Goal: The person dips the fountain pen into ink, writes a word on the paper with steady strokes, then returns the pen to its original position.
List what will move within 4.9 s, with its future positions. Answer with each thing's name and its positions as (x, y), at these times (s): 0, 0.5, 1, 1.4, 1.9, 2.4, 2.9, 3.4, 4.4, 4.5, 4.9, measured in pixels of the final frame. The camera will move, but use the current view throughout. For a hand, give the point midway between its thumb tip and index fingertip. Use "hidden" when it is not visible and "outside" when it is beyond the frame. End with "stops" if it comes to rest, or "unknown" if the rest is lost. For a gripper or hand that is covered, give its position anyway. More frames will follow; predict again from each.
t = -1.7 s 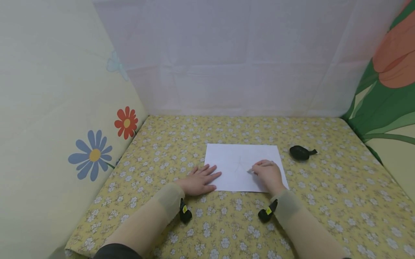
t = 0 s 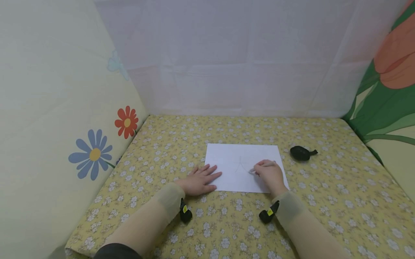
silver fountain pen: (262, 167) (263, 165) (266, 163) (270, 162) (271, 164) (283, 161) (297, 156) (309, 154) (316, 155) stops
right hand: (248, 168) (248, 165) (249, 161) (253, 159) (259, 160) (269, 159) (287, 162) (301, 158) (309, 159) stops

